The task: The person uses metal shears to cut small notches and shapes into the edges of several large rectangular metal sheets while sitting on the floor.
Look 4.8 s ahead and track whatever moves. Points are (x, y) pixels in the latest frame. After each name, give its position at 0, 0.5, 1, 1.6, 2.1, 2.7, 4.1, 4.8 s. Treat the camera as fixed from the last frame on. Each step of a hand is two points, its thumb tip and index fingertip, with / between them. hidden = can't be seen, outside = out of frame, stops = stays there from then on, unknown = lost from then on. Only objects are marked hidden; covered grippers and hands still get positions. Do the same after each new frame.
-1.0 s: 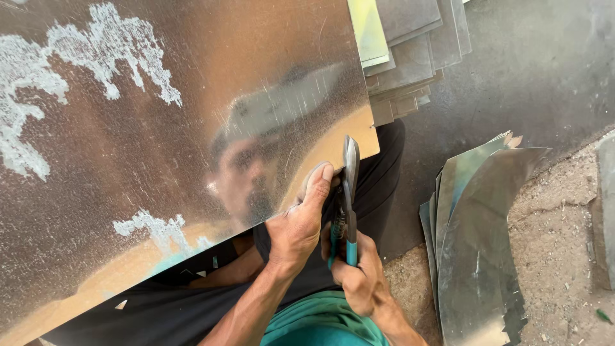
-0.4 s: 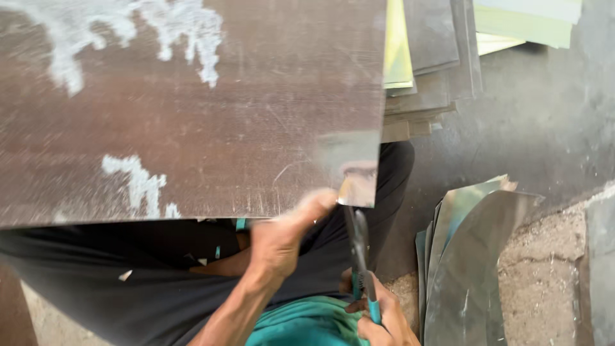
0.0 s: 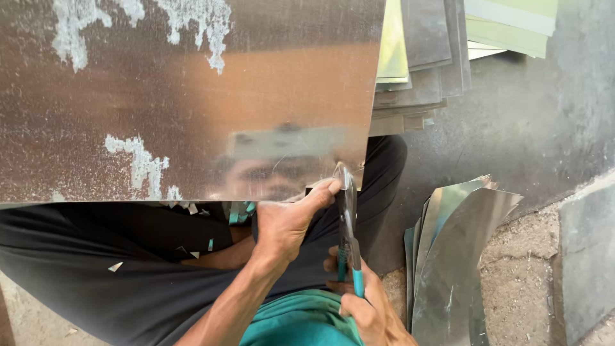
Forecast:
large curved metal sheet with white patches: (187, 91) (190, 99) (121, 73) outside outside (51, 105) outside (188, 10)
metal shears with teal handles: (349, 235) (352, 230) (354, 236) (344, 246) (323, 251) (307, 251) (315, 229) (245, 239)
left hand: (333, 187)/(332, 178) (333, 189)/(328, 176) (352, 170)/(346, 173) (80, 246)/(106, 232) (167, 274)/(152, 217) (183, 261)/(174, 220) outside (138, 212)/(136, 178)
right hand: (351, 300)/(336, 251) (350, 283)/(343, 268) (349, 287)/(342, 276) (361, 294)/(345, 280) (360, 279)/(339, 263) (345, 295)/(354, 286) (326, 260)/(323, 258) (270, 301)/(241, 277)

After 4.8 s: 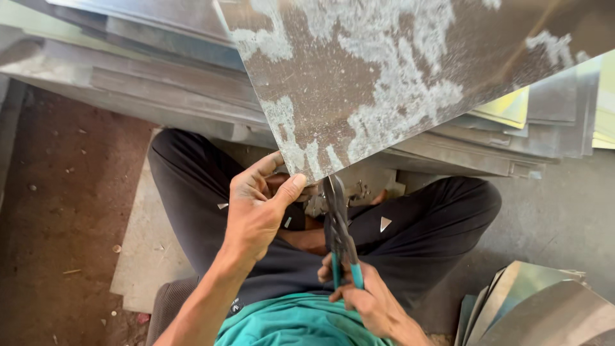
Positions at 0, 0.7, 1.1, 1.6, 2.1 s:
large curved metal sheet with white patches: (404, 58) (374, 83) (360, 93) (370, 121) (359, 126)
metal shears with teal handles: (341, 235) (344, 229) (374, 247) (406, 269) (406, 262)
left hand: (304, 176)/(307, 154) (303, 173)/(306, 155) (330, 178)/(333, 183) (422, 215)/(418, 202) (413, 222)/(411, 215)
right hand: (348, 295)/(326, 266) (357, 274)/(352, 270) (398, 298)/(373, 284) (405, 318)/(388, 272) (403, 310)/(390, 288)

